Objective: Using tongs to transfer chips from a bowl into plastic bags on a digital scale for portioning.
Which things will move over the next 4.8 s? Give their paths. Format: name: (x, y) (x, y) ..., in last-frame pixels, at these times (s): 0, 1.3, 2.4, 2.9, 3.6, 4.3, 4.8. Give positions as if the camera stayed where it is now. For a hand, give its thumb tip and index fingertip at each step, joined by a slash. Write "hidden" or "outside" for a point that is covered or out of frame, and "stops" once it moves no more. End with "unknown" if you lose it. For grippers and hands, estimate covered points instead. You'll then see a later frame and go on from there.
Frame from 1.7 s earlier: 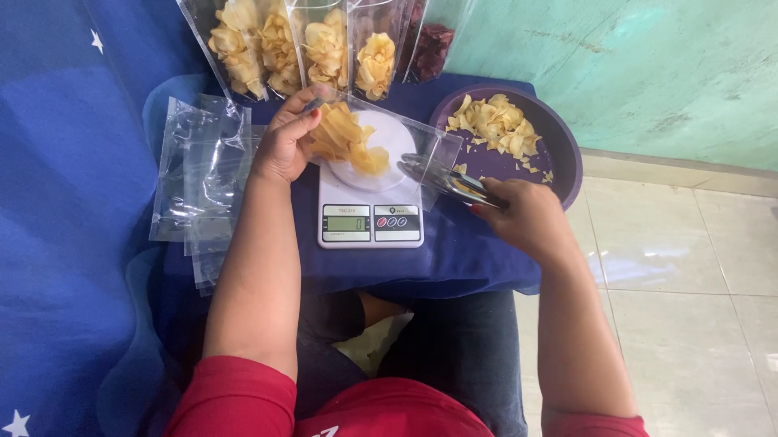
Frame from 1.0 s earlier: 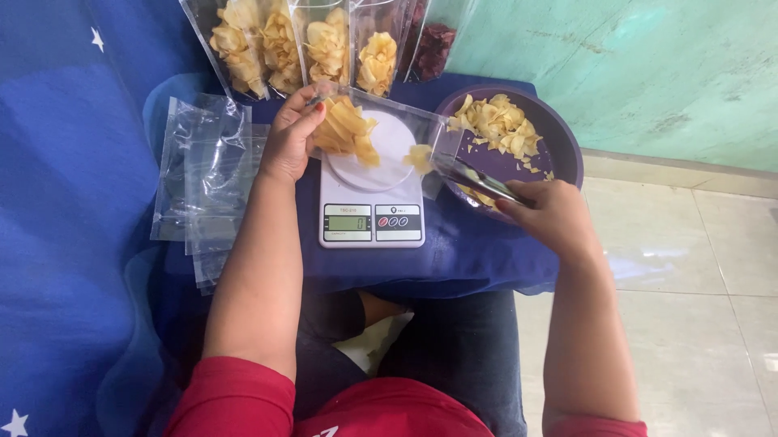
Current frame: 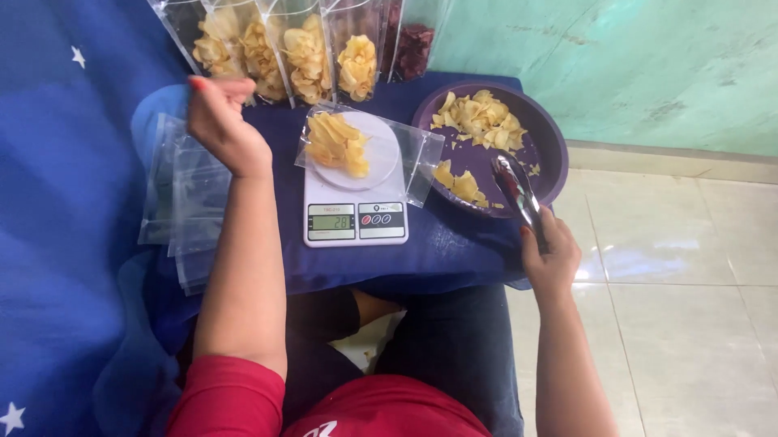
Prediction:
metal tongs: (520, 198) (500, 198) (496, 199) (495, 198) (495, 199) (496, 198) (464, 191)
stack of empty clear plastic bags: (192, 198) (212, 193) (217, 199) (218, 195) (218, 196) (208, 200) (208, 200)
left hand: (197, 87)/(244, 87) (276, 250)/(261, 221) (222, 247)/(178, 223) (249, 252)/(236, 225) (270, 239)/(252, 205) (303, 151)/(287, 132) (305, 137)/(305, 134)
right hand: (526, 230)/(534, 207) (509, 228)/(526, 209) (509, 230)/(524, 209) (509, 228)/(523, 209) (508, 230)/(524, 210) (510, 228)/(521, 208) (482, 219)/(491, 197)

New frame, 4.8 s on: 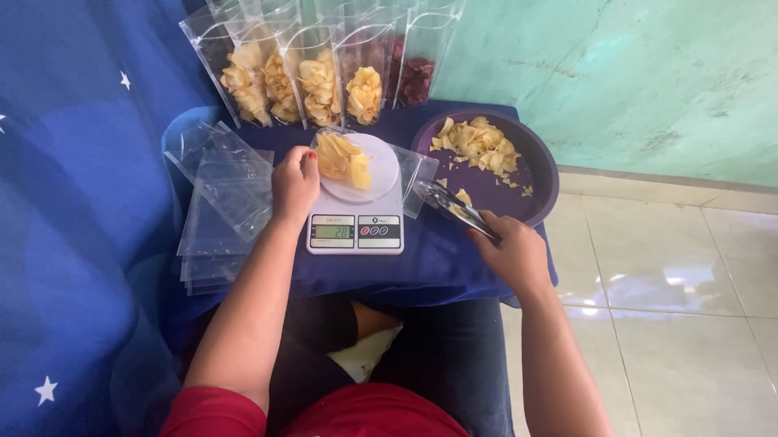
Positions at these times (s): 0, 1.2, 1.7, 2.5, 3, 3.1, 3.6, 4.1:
metal tongs: (456, 208) (385, 197) (412, 200) (482, 203) (471, 200) (465, 200) (421, 196) (392, 197)
clear plastic bag with yellow chips: (368, 168) (349, 171) (348, 163) (345, 157) (344, 155) (344, 154) (344, 153) (348, 164)
left hand: (312, 155)/(312, 152) (289, 146)/(297, 148) (283, 146)/(292, 148) (281, 146)/(289, 147) (275, 145)/(284, 145) (274, 145)/(284, 145) (272, 144)/(282, 144) (282, 145)/(292, 147)
right hand: (472, 234)/(481, 214) (403, 216)/(412, 198) (439, 219)/(441, 202) (501, 219)/(507, 208) (487, 226)/(498, 204) (480, 225)/(490, 201) (435, 220)/(446, 203) (421, 218)/(422, 212)

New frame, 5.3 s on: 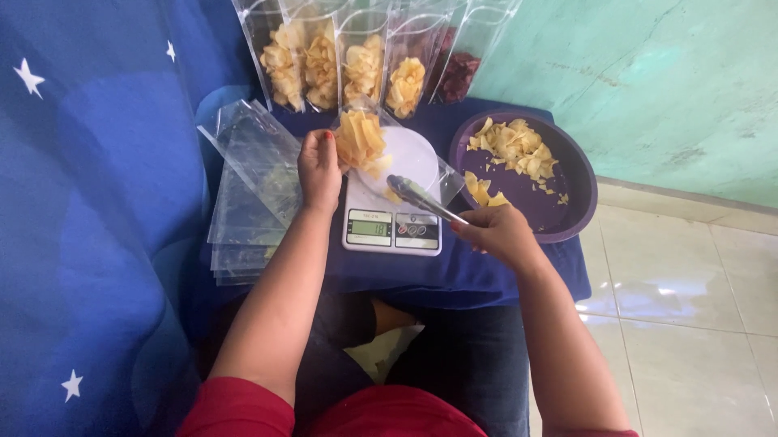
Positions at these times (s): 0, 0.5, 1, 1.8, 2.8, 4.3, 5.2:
metal tongs: (427, 200) (492, 208) (524, 213) (496, 217) (430, 209) (443, 218) (415, 198)
clear plastic bag with yellow chips: (390, 161) (387, 152) (386, 151) (384, 151) (390, 170) (366, 171) (371, 172)
left hand: (325, 133)/(334, 137) (319, 133)/(327, 135) (317, 134)/(323, 135) (315, 133)/(321, 134) (333, 137)/(332, 137) (308, 134)/(336, 117) (318, 132)/(351, 124)
right hand: (454, 225)/(459, 218) (516, 232)/(521, 226) (543, 240)/(556, 233) (511, 249)/(524, 226) (448, 238)/(455, 224) (483, 241)/(478, 235) (446, 225)/(447, 216)

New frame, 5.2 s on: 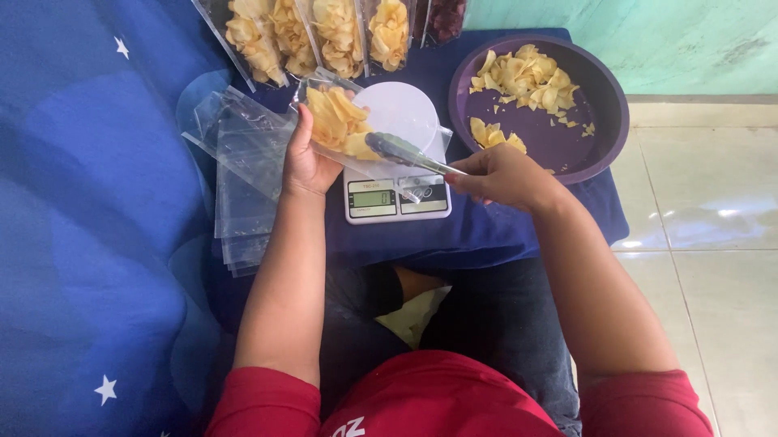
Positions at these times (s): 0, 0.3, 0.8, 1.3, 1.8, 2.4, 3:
metal tongs: (413, 155) (405, 151) (440, 150) (498, 144) (539, 144) (554, 151) (544, 150)
clear plastic bag with yellow chips: (365, 136) (365, 135) (363, 124) (365, 109) (420, 107) (424, 94) (388, 93)
left hand: (299, 102)/(334, 87) (306, 103)/(337, 88) (299, 100)/(327, 85) (307, 94)/(331, 81) (380, 78)/(383, 68) (375, 63)/(373, 48) (309, 74)/(340, 66)
right hand: (451, 180)/(453, 170) (441, 179)/(447, 167) (477, 176)/(477, 171) (537, 176)/(534, 168) (569, 175)/(574, 167) (579, 175)/(587, 165) (562, 183)/(577, 151)

